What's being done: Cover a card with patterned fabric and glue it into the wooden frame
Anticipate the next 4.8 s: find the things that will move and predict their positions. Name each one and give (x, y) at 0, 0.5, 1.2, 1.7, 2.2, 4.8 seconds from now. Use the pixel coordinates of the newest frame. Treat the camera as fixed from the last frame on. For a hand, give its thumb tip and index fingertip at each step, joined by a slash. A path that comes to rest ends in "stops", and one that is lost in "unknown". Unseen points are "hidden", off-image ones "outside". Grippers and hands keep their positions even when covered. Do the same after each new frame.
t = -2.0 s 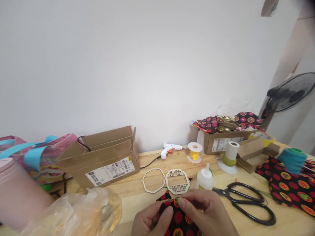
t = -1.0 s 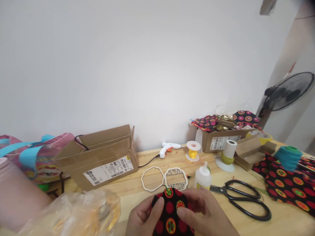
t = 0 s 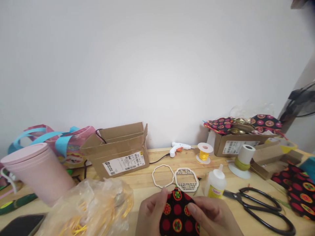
card with black patterned fabric: (178, 215) (181, 214) (180, 204) (177, 202) (183, 213) (182, 211)
left hand: (172, 190)/(180, 196) (169, 189)/(179, 193) (175, 193)/(181, 192) (181, 201)/(179, 194) (184, 203)/(185, 200) unknown
right hand: (186, 204)/(181, 215) (189, 199)/(183, 203) (194, 215)/(184, 197) (194, 210)/(183, 199) (192, 211)/(186, 207) (195, 205)/(191, 191)

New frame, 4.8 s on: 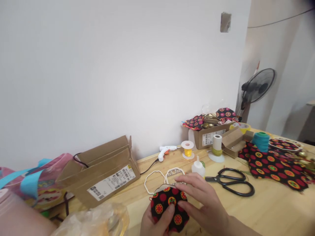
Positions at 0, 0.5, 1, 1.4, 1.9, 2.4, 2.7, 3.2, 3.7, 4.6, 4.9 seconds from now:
card with black patterned fabric: (170, 208) (170, 210) (168, 208) (165, 206) (164, 203) (168, 206) (172, 206) (168, 200) (165, 197) (161, 196) (168, 199)
glue bottle with yellow label: (198, 169) (198, 169) (198, 169) (198, 169) (198, 169) (198, 169) (198, 169) (198, 169) (201, 176) (194, 157) (204, 155)
right hand: (181, 199)/(174, 188) (180, 197)/(173, 199) (179, 201)/(173, 196) (170, 229)/(165, 203) (203, 186)/(200, 185) (176, 208)/(179, 210) (182, 208)/(181, 207) (205, 175)/(205, 165) (201, 184)/(195, 173) (202, 157)/(198, 148) (208, 146)/(202, 145)

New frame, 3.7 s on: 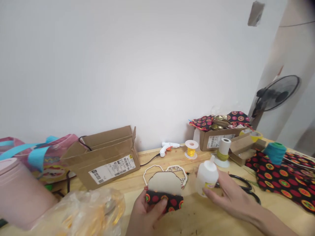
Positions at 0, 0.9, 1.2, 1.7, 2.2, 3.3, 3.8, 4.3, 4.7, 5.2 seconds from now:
card with black patterned fabric: (164, 192) (160, 190) (167, 194) (166, 193) (169, 198) (171, 202) (171, 202) (172, 201) stops
glue bottle with yellow label: (207, 178) (202, 157) (213, 157) (197, 166) (206, 173) (202, 183) (204, 184) (210, 180) (208, 176) (208, 183)
left hand: (168, 196)/(160, 186) (163, 191)/(156, 181) (169, 195)/(167, 184) (167, 191)/(163, 181) (171, 196)/(168, 183) (174, 200)/(170, 184) stops
right hand: (203, 186)/(198, 174) (209, 158)/(205, 149) (217, 147)/(210, 146) (206, 158)/(194, 160) (199, 189)/(196, 165) (193, 201)/(193, 181) (194, 197)/(193, 179) (198, 190)/(198, 171) (201, 181)/(201, 164) (196, 196)/(194, 178)

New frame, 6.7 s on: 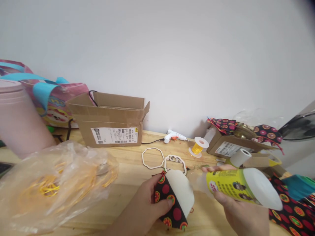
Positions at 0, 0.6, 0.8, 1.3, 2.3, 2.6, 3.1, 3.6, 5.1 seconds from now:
card with black patterned fabric: (173, 199) (176, 204) (182, 212) (183, 212) (181, 210) (182, 211) (184, 212) (184, 212) (168, 182)
glue bottle with yellow label: (236, 187) (240, 192) (241, 194) (243, 197) (242, 200) (242, 201) (240, 207) (243, 208) (241, 179)
left hand: (177, 200)/(176, 180) (180, 207)/(181, 184) (186, 219)/(190, 191) (185, 219)/(189, 190) (184, 216)/(191, 184) (187, 219)/(192, 186) (187, 220)/(194, 188) (189, 219)/(193, 187) (172, 184)/(167, 167)
right hand: (211, 188)/(213, 171) (210, 194)/(212, 178) (212, 194)/(211, 180) (211, 196)/(213, 179) (209, 202)/(219, 177) (209, 210)/(218, 179) (212, 222)/(218, 187) (206, 216)/(218, 185) (220, 183)/(223, 170)

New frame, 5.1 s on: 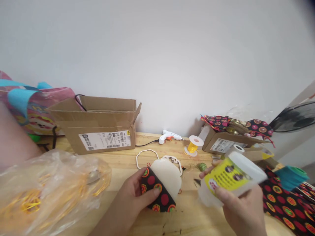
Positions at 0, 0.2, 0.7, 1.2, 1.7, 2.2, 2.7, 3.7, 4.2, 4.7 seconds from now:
card with black patterned fabric: (161, 186) (161, 185) (159, 178) (162, 180) (160, 180) (161, 196) (162, 202) (164, 208) (167, 209) (166, 211)
glue bottle with yellow label: (230, 178) (226, 164) (222, 166) stops
left hand: (165, 187)/(161, 169) (163, 182)/(157, 166) (159, 181)/(156, 165) (145, 166)/(163, 166) (163, 184)/(160, 172) (161, 183)/(158, 172) (161, 181)/(164, 178) (162, 182)/(165, 182) (164, 187)/(167, 184) (163, 190)/(166, 194)
right hand: (212, 182)/(215, 169) (210, 169)/(208, 158) (218, 160)/(219, 164) (190, 206)/(184, 174) (165, 186)/(171, 196) (164, 187)/(172, 195) (163, 189)/(165, 193) (161, 182)/(168, 199) (163, 184)/(170, 200) (160, 193)/(166, 198)

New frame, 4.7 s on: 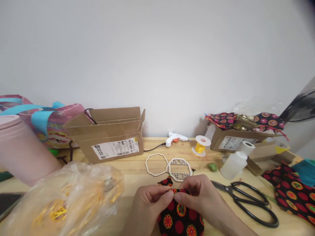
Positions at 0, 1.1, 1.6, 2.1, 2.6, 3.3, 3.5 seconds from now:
card with black patterned fabric: (180, 214) (180, 214) (171, 208) stops
left hand: (175, 193)/(179, 197) (175, 190)/(177, 186) (172, 186)/(170, 179) (173, 188)/(174, 180) stops
right hand: (172, 197)/(178, 201) (176, 189)/(178, 199) (175, 196)/(176, 203) (177, 186)/(182, 205) (176, 183)/(183, 201) stops

